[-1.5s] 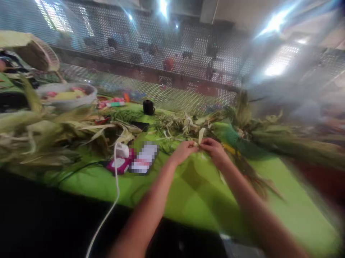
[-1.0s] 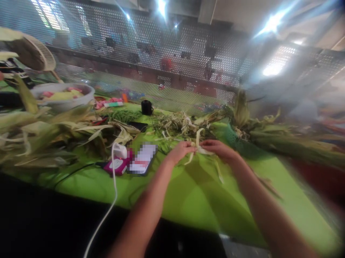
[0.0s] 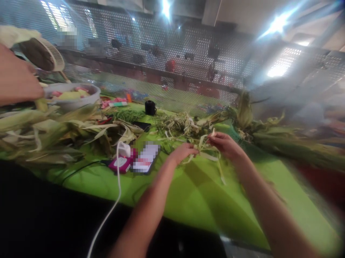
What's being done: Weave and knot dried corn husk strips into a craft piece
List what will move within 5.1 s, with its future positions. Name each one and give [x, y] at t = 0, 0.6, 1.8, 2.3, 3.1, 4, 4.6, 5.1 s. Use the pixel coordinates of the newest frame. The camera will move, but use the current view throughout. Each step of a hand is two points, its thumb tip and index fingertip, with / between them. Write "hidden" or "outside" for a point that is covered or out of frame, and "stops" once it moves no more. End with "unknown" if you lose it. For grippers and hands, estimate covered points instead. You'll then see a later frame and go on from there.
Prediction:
woven corn husk strips: [200, 148] [200, 149] [199, 148] [199, 148] [197, 148] [198, 148] [199, 148] [195, 140]
left hand: [199, 153]/[197, 155] [198, 152]/[197, 155] [198, 153]/[198, 155] [197, 152]/[196, 154] [198, 152]/[196, 155] [198, 154]/[196, 157] [201, 156]/[198, 159] [198, 140]/[197, 141]
right hand: [211, 138]/[210, 137] [211, 137]/[209, 137] [200, 149]/[202, 151] [201, 149]/[203, 151] [198, 147]/[202, 146] [198, 147]/[197, 148] [188, 139]/[188, 138] [200, 140]/[198, 136]

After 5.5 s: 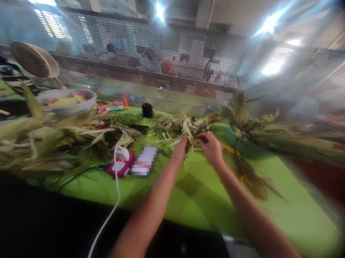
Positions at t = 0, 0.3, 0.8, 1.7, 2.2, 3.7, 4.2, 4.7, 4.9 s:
left hand: [188, 135]/[192, 138] [189, 135]/[194, 139] [194, 139]/[194, 145] [191, 138]/[191, 143] [198, 143]/[197, 147] [186, 136]/[190, 137] [190, 136]/[191, 138] [187, 135]/[188, 137] [191, 137]/[190, 140]
right hand: [200, 140]/[197, 137] [203, 138]/[201, 136] [203, 137]/[201, 134] [199, 138]/[198, 138] [190, 132]/[191, 132] [194, 138]/[194, 141] [196, 138]/[197, 142] [195, 139]/[196, 142] [196, 139]/[198, 146]

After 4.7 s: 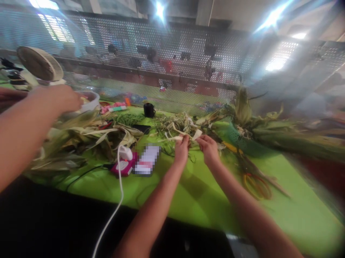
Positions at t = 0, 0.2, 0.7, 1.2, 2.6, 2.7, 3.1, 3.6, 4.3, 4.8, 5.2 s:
woven corn husk strips: [192, 138] [194, 139] [199, 141] [199, 141] [197, 142] [199, 142] [199, 143] [203, 145] [201, 144] [200, 143] [197, 143]
left hand: [189, 134]/[190, 136] [192, 136]/[192, 139] [188, 135]/[186, 134] [199, 142]/[201, 143] [197, 141]/[196, 144] [199, 142]/[198, 145] [203, 149]/[200, 153] [206, 155]/[204, 155] [202, 145]/[200, 146] [201, 145]/[199, 148] [197, 142]/[196, 145]
right hand: [197, 137]/[198, 141] [198, 138]/[200, 144] [200, 143]/[204, 145] [203, 141]/[203, 139] [201, 142]/[201, 145] [202, 142]/[202, 144] [202, 142]/[205, 146] [201, 142]/[202, 145] [203, 142]/[203, 144] [202, 141]/[203, 146] [199, 146]/[201, 148]

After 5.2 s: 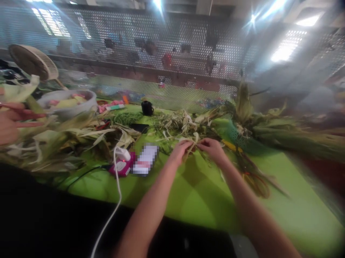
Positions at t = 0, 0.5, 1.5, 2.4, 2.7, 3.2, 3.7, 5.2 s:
left hand: [195, 141]/[194, 144] [197, 146]/[195, 148] [191, 139]/[188, 144] [198, 152]/[199, 150] [201, 153]/[200, 153] [194, 143]/[193, 146] [197, 144]/[195, 146] [193, 141]/[191, 145]
right hand: [197, 145]/[199, 147] [197, 144]/[197, 145] [200, 134]/[199, 137] [192, 142]/[195, 145] [198, 136]/[198, 138] [194, 146]/[196, 144] [196, 147]/[195, 141] [192, 149]/[196, 150]

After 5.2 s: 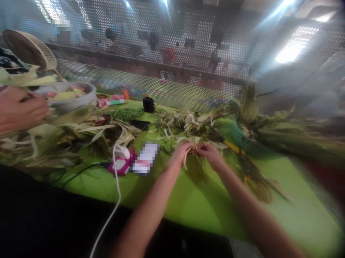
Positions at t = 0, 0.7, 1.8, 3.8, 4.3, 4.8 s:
left hand: [196, 141]/[194, 145] [196, 141]/[193, 143] [204, 150]/[203, 151] [196, 142]/[198, 144] unknown
right hand: [194, 149]/[198, 151] [199, 146]/[203, 148] [200, 144]/[200, 144] [201, 144]/[200, 145] [202, 144]/[203, 143] unknown

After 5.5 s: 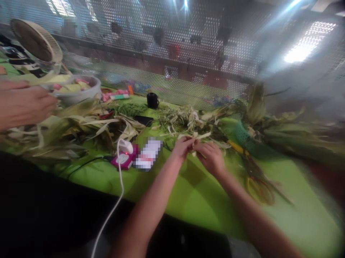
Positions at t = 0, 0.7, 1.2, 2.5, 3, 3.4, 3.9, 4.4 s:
woven corn husk strips: [195, 139] [203, 140] stops
left hand: [198, 138]/[194, 139] [204, 142]/[201, 142] [204, 145]/[200, 141] [204, 144]/[203, 141] [204, 142]/[203, 144] [207, 146]/[205, 144] [201, 137]/[199, 138] [200, 136]/[198, 138]
right hand: [196, 152]/[193, 150] [206, 140]/[208, 140] [206, 140]/[207, 142] [208, 139]/[209, 141] [207, 139]/[205, 144] [205, 136]/[207, 139] [205, 136]/[204, 138] [207, 135]/[205, 136]

